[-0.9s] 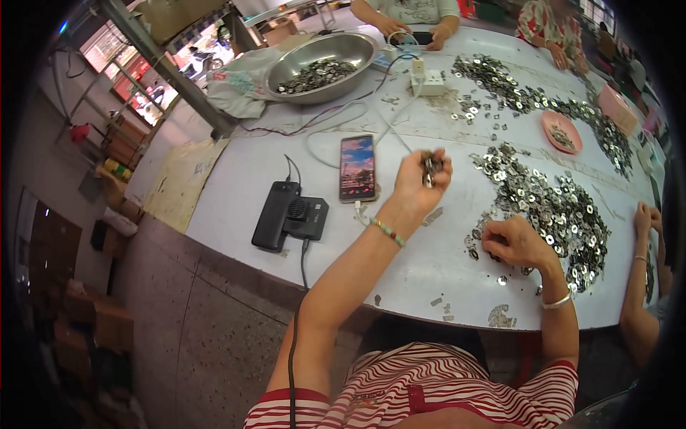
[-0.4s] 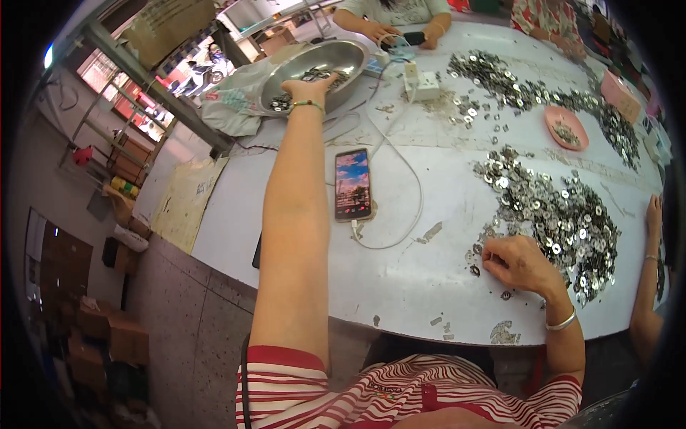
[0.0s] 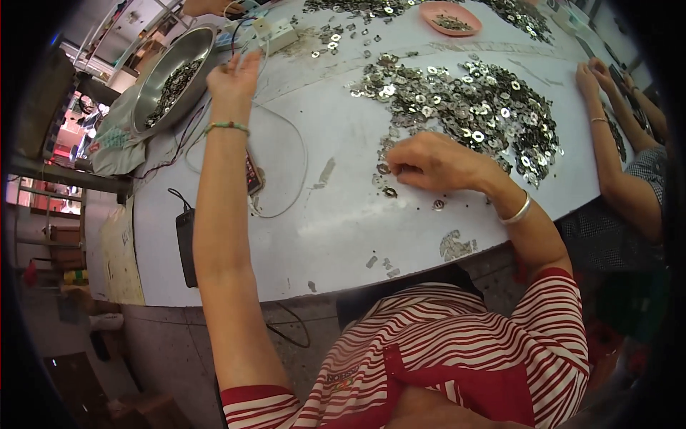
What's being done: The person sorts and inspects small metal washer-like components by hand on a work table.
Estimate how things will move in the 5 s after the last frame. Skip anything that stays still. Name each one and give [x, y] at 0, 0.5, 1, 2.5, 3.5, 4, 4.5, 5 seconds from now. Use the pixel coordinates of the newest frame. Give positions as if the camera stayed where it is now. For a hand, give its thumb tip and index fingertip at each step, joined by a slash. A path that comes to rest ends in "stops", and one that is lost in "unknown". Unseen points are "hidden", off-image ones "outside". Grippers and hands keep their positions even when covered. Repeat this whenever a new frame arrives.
small bunch of metal washers: hidden [400, 155] [405, 154] [384, 162] [390, 162] stops
left hand: [222, 66]/[235, 56] [400, 154]/[395, 137] [388, 150]/[385, 146] [358, 138]/[394, 141] [358, 134]/[407, 134] stops
right hand: [406, 175]/[406, 168] [433, 117]/[433, 103] [422, 148]/[412, 134] [401, 146]/[394, 141] [402, 149]/[396, 139] [403, 146]/[394, 135] [404, 140]/[395, 135] [405, 139]/[396, 132]

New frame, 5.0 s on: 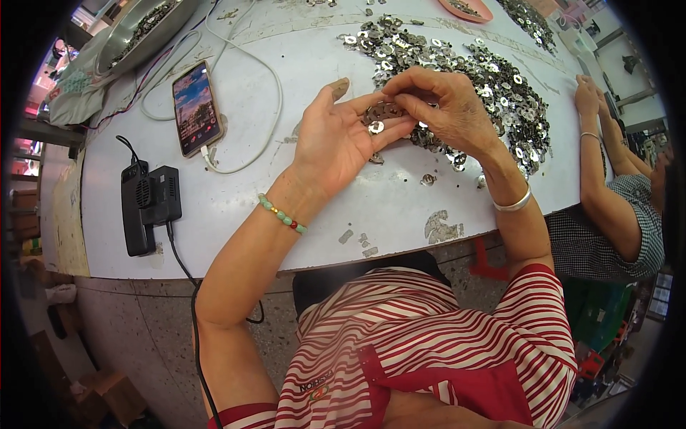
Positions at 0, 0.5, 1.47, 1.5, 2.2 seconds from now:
small bunch of metal washers: [378, 117] [374, 116] [370, 115] [370, 115] [334, 106]
left hand: [342, 81]/[398, 97] [338, 78]/[395, 93] [338, 78]/[393, 90] [338, 78]/[391, 90] [318, 78]/[344, 82]
right hand: [401, 98]/[393, 89] [405, 95]/[397, 81] [404, 94]/[395, 79] [407, 92]/[398, 78] [407, 122]/[407, 108]

